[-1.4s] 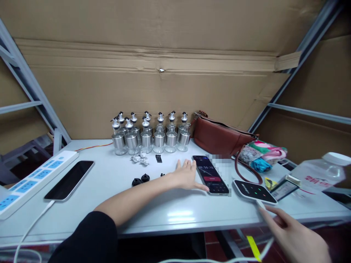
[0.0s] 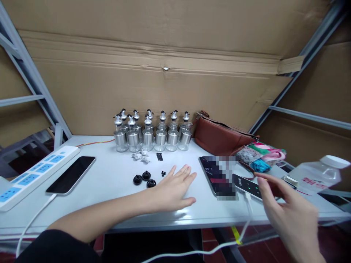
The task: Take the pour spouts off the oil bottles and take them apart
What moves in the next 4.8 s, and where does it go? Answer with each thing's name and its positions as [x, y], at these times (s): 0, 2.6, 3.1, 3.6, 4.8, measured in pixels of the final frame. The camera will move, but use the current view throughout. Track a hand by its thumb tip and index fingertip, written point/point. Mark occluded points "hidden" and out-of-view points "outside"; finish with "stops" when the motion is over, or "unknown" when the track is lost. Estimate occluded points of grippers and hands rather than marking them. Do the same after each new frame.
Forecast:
small black-and-white pocket Wi-Fi device: [250, 187] hidden hidden outside [98, 148]
white charging cable with yellow tag: [238, 241] hidden hidden outside [79, 189]
right hand: [252, 177]/[249, 174] outside/[98, 246] [115, 252]/[109, 239] [116, 253]/[109, 244] [134, 222]/[127, 218]

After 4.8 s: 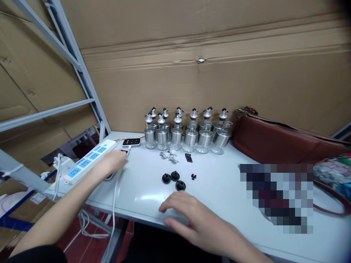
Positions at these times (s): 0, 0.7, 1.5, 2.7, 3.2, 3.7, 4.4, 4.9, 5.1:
glass oil bottle with steel sleeve: [177, 137] [177, 137] [177, 137] [177, 137] [177, 137] [177, 137] [188, 139] [193, 170] [191, 162]
silver and black pour spout: [178, 119] [178, 119] [178, 119] [178, 119] [178, 119] [179, 114] [202, 115] [208, 123] [205, 116]
black spout lever: hidden hidden hidden hidden hidden hidden [214, 107] [220, 102] [222, 103]
left hand: [126, 158]/[122, 161] [173, 157]/[172, 155] [99, 213]/[112, 196] [167, 154]/[170, 151] [167, 150]/[168, 146] [166, 150]/[170, 147] [197, 149]/[187, 136] [181, 181]/[205, 178] [184, 175]/[203, 169]
right hand: [166, 222]/[159, 215] [184, 160]/[182, 162] [186, 160]/[185, 163] [192, 159]/[188, 160] [192, 146]/[189, 142] [176, 116]/[177, 114] [190, 91]/[196, 108] [197, 83]/[206, 113] [205, 78]/[206, 109]

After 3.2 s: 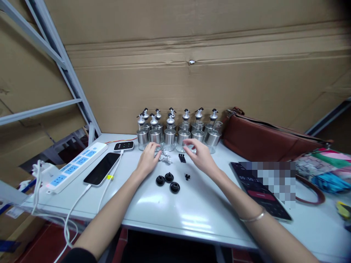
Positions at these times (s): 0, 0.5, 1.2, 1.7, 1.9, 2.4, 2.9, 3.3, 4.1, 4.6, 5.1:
glass oil bottle with steel sleeve: [170, 137] [169, 138] [181, 140] [186, 173] [184, 164] [181, 152] [173, 136] stops
silver and black pour spout: [171, 119] [172, 115] [194, 115] [200, 124] [197, 117] [205, 115] [189, 121] [176, 123] [174, 126] [167, 145] [171, 151]
black spout lever: hidden hidden [205, 108] [211, 103] [213, 104] [217, 105] hidden hidden hidden hidden [178, 149]
left hand: [160, 151]/[162, 148] [160, 151]/[163, 149] [190, 150]/[179, 137] [175, 184]/[198, 179] [178, 178]/[196, 170] [186, 165]/[192, 159] [178, 144]/[171, 134] [166, 149]/[158, 133] [170, 150]/[164, 134] [172, 146]/[170, 136] [174, 154]/[173, 147]
right hand: [184, 147]/[182, 143] [168, 118]/[170, 115] [182, 92]/[188, 109] [188, 83]/[197, 114] [195, 79]/[197, 110] [193, 96]/[194, 109] [173, 125]/[177, 127] [171, 124]/[170, 123] [169, 124]/[172, 123] [159, 121]/[164, 134] [174, 150]/[171, 147]

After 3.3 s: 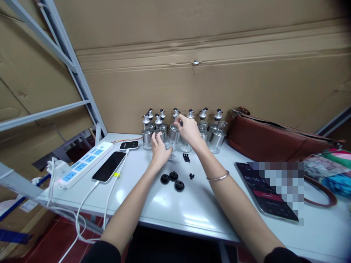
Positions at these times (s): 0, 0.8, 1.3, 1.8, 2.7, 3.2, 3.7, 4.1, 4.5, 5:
silver and black pour spout: [180, 123] [179, 126] [173, 144] [176, 150] [180, 157] [179, 158] [180, 159] [180, 158] [178, 155] [175, 153]
black spout lever: hidden hidden hidden [182, 148] [186, 152] [184, 152] [184, 151] [189, 149] [194, 147] [191, 150]
left hand: [170, 148]/[162, 133] [174, 149]/[168, 134] [177, 145]/[174, 136] [178, 153]/[178, 146] [185, 160]/[182, 159] [184, 158]/[180, 162] [185, 157]/[181, 161] [185, 156]/[181, 160] [182, 153]/[178, 158] [179, 149]/[176, 155]
right hand: [175, 123]/[175, 123] [174, 123]/[176, 123] [164, 121]/[169, 133] [179, 149]/[175, 146] [179, 150]/[183, 153] [179, 151]/[183, 154] [181, 150]/[183, 156] [184, 147]/[185, 156] [195, 139]/[194, 148] [196, 149]/[194, 150]

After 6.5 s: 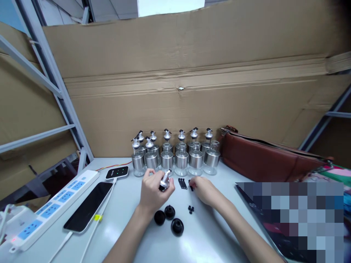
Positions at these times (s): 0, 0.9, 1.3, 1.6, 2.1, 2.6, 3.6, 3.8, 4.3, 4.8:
tiny black spout cap: hidden [197, 207] [197, 207] [197, 207] [195, 206] [192, 200] [186, 207] [185, 205] [192, 201] [189, 199]
right hand: [199, 188]/[190, 187] [197, 190]/[188, 188] [200, 190]/[186, 185] [201, 193]/[185, 184] [197, 208]/[195, 206] [198, 203]/[193, 203] [188, 210]/[182, 210] [188, 207]/[182, 208] [192, 198]/[189, 200] [191, 201]/[188, 202]

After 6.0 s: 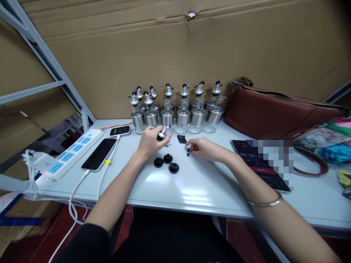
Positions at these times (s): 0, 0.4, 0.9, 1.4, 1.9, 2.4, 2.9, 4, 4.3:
silver and black pour spout: [162, 134] [163, 134] [163, 134] [163, 134] [166, 134] [175, 141] [177, 140] [174, 139] [173, 140]
left hand: [170, 134]/[161, 138] [170, 134]/[161, 138] [170, 134]/[161, 139] [170, 134]/[161, 139] [175, 136]/[167, 135] [183, 144]/[177, 138] [180, 141]/[179, 139] [178, 140]/[177, 137] [178, 140]/[177, 138]
right hand: [194, 152]/[186, 148] [196, 149]/[192, 152] [196, 154]/[184, 150] [190, 156]/[183, 153] [184, 146]/[181, 142] [183, 136]/[181, 135] [185, 133]/[188, 145] [191, 148]/[192, 149] [189, 146]/[188, 152]

